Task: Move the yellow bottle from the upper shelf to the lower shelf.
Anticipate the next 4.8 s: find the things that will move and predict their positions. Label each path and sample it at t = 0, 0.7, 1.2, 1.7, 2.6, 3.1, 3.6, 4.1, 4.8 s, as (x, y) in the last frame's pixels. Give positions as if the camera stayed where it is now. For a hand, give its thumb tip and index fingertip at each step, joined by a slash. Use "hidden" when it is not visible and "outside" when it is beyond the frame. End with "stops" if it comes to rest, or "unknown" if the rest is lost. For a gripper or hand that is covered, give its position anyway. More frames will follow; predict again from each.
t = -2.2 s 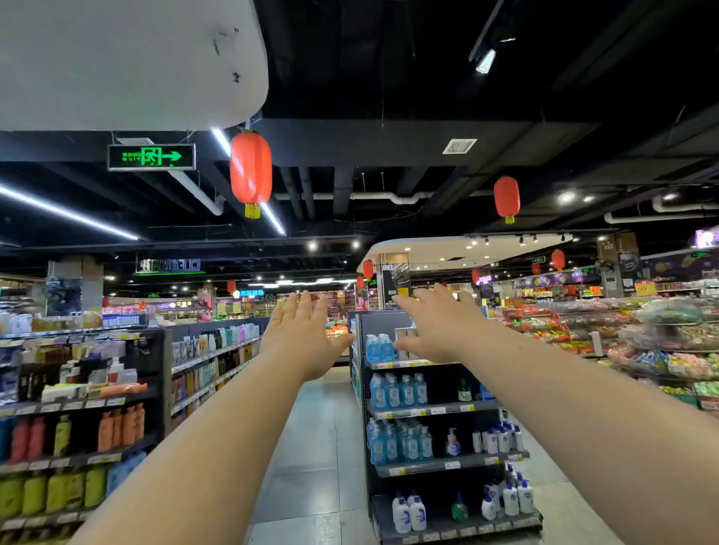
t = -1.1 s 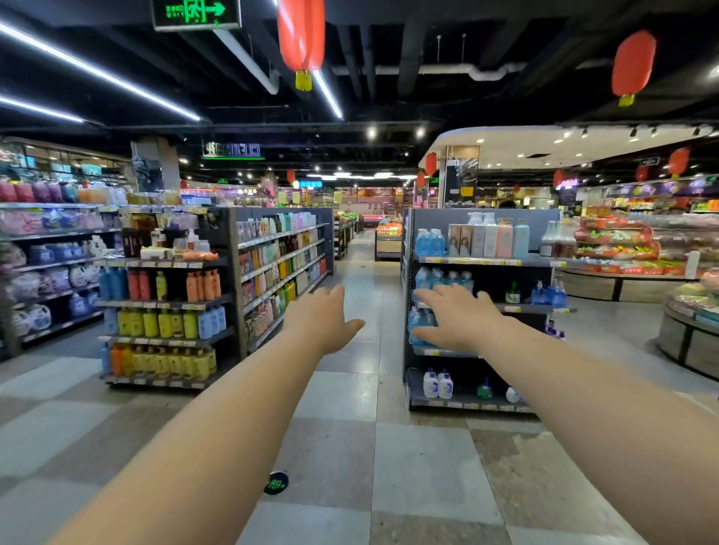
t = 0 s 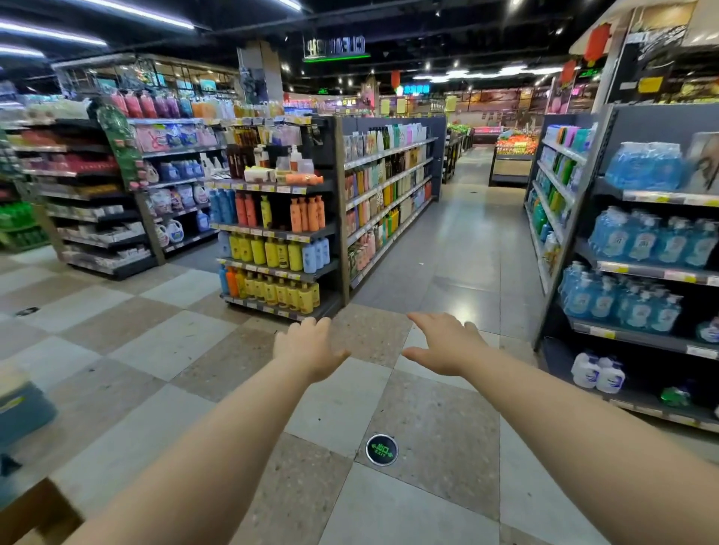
left hand: (352, 347)/(328, 319) (286, 248)/(267, 241) (235, 219)/(223, 215) (212, 204)/(202, 197) (214, 182)/(210, 176) (221, 178)/(220, 174) (239, 170)/(238, 165) (254, 171)/(255, 171) (265, 147)/(268, 148)
right hand: (401, 347)/(407, 310) (311, 244)/(313, 227) (253, 220)/(258, 208) (226, 204)/(231, 194) (224, 183)/(230, 176) (227, 177)/(234, 171) (247, 167)/(251, 164) (256, 170)/(260, 167) (264, 164)/(275, 158)

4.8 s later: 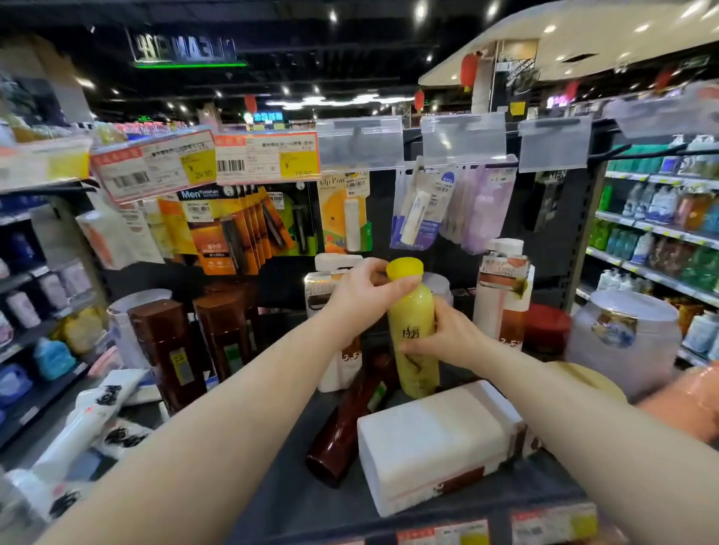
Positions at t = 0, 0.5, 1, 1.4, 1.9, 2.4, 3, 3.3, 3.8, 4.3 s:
yellow shampoo bottle: (412, 329) (421, 324) (397, 308) (409, 459) outside outside outside outside (446, 519) (416, 483)
left hand: (419, 274)/(393, 264) (418, 356)/(401, 310) (419, 365)/(388, 298) outside/(415, 460) outside outside outside/(420, 526) outside outside outside
right hand: (396, 346)/(411, 296) (407, 336)/(422, 301) (383, 359)/(391, 285) outside/(382, 418) outside outside outside outside (426, 535)/(438, 492) (398, 525)/(399, 472)

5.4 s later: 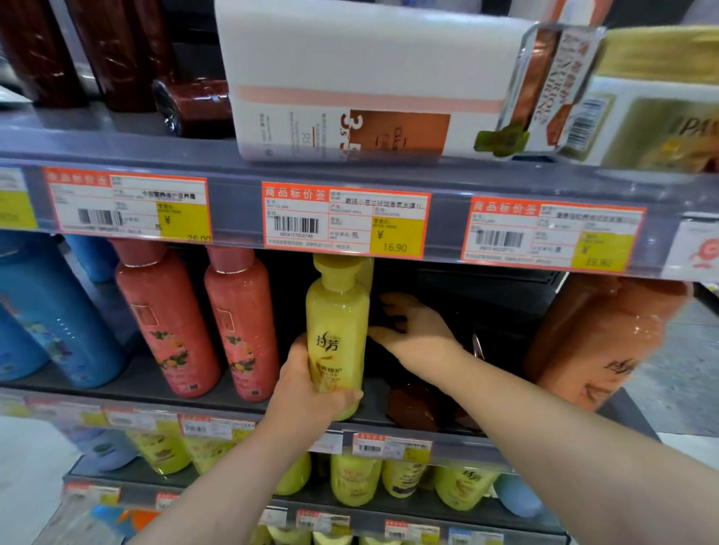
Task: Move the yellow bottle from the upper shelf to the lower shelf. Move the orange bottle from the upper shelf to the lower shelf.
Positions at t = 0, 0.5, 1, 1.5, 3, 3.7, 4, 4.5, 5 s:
left hand: (358, 390)/(330, 343) (348, 407)/(312, 343) (440, 407)/(386, 270) unknown
right hand: (366, 324)/(378, 291) (387, 356)/(393, 317) (470, 353)/(448, 266) unknown

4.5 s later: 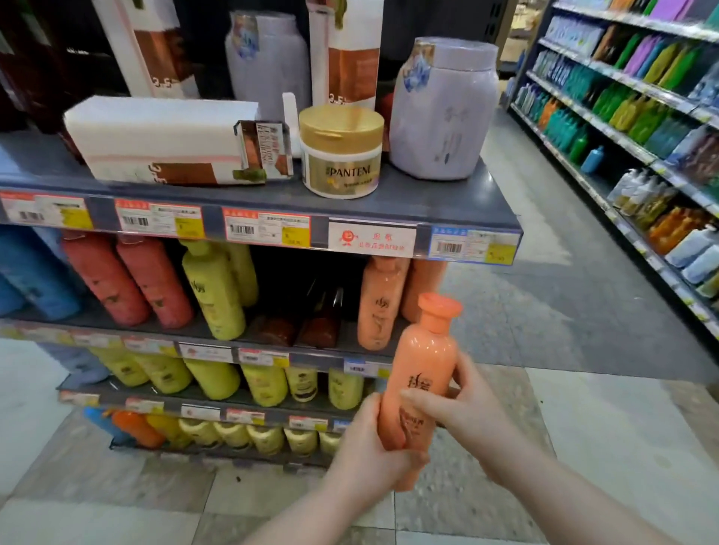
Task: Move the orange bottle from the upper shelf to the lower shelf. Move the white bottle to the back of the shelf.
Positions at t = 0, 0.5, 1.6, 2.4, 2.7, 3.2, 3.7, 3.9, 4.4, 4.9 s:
orange shampoo bottle: (418, 388) (441, 313) (430, 303) (427, 310) (427, 310) (427, 310) (427, 310) (427, 310) (427, 310) hidden
white rectangular pump bottle: (180, 142) (180, 142) (180, 142) (180, 142) (180, 142) (180, 142) (193, 140) (207, 148) (223, 162) (131, 86)
left hand: (429, 454)/(407, 403) (393, 338)/(364, 309) (399, 319)/(372, 308) (370, 319)/(350, 298) (308, 243)/(286, 224) (82, 120)/(51, 90) (114, 121)/(106, 82) (179, 131)/(167, 58) (226, 152)/(230, 102) (91, 26)/(107, 1)
right hand: (400, 397)/(419, 353) (431, 316)/(446, 285) (419, 325)/(431, 290) (390, 350)/(404, 342) (344, 255)/(353, 251) (237, 119)/(238, 115) (207, 109)/(210, 97) (229, 101)/(236, 98) (255, 59)/(258, 54) outside

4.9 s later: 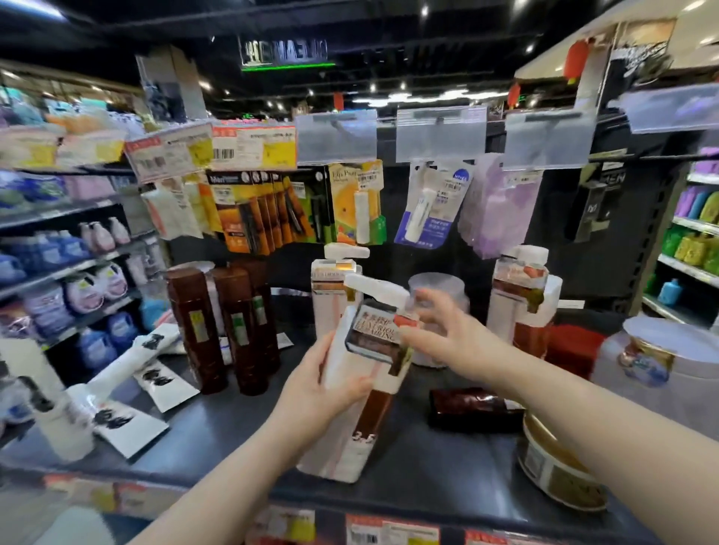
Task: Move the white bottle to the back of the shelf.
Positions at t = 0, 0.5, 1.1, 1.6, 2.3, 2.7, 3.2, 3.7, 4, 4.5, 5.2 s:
white rectangular pump bottle: (359, 382) (380, 379) (384, 373) (360, 364) (342, 347) (342, 345) (342, 341) (327, 342) stops
brown bottle with green sticker: (313, 413) (313, 413) (327, 382) (212, 372) (213, 371) (215, 368) (228, 364) (231, 360) (227, 364) (244, 356) (247, 354)
brown bottle with yellow sticker: (197, 330) (197, 330) (197, 330) (197, 330) (197, 330) (197, 330) (197, 330) (197, 330) (197, 330) (205, 322) (210, 323)
left hand: (382, 384)/(361, 328) (338, 334)/(350, 330) (352, 399)/(339, 371) (252, 398)/(222, 364) (251, 400)/(216, 351) (247, 418)/(225, 374) (258, 411)/(237, 382) (258, 413)/(240, 373) (185, 383)/(177, 354) (215, 340)/(193, 320) (216, 346)/(195, 319)
right hand: (393, 328)/(408, 288) (358, 374)/(383, 305) (360, 372)/(395, 294) (346, 362)/(364, 304) (322, 379)/(354, 321) (323, 385)/(355, 327) (323, 386)/(354, 328) (240, 397)/(247, 365) (211, 401)/(252, 349) (231, 390)/(263, 350) (230, 389)/(271, 347)

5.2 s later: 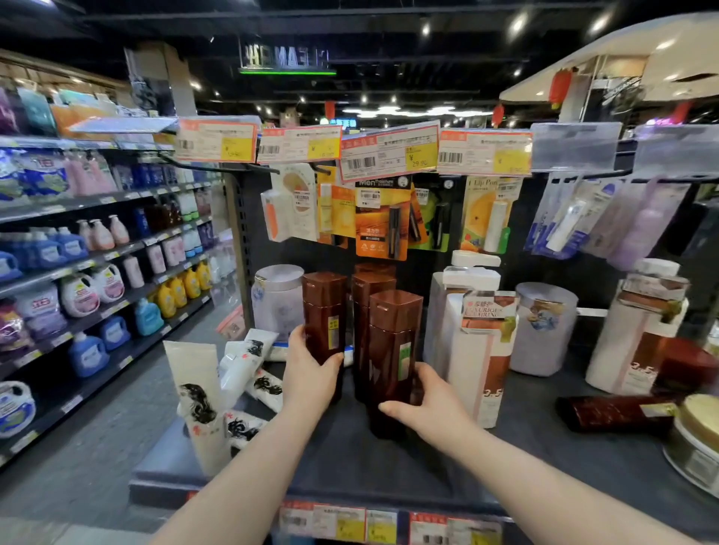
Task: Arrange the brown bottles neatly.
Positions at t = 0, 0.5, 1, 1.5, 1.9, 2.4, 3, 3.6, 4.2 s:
brown bottle with yellow sticker: (618, 412) (618, 412) (615, 409) (594, 406) (572, 343) (533, 380) (314, 372) (327, 364) (329, 367)
left hand: (340, 353)/(310, 325) (423, 382)/(405, 337) (649, 437)/(608, 397) (634, 425)/(600, 397) (632, 393)/(609, 363) (641, 470)/(583, 411) (357, 415)/(320, 380) (352, 406)/(317, 374) (349, 417)/(318, 371)
right hand: (379, 398)/(401, 354) (485, 418)/(488, 401) outside/(707, 404) outside/(717, 391) (668, 348)/(658, 338) (595, 409)/(596, 359) (388, 410)/(399, 369) (399, 414)/(399, 401) (317, 269)/(303, 238)

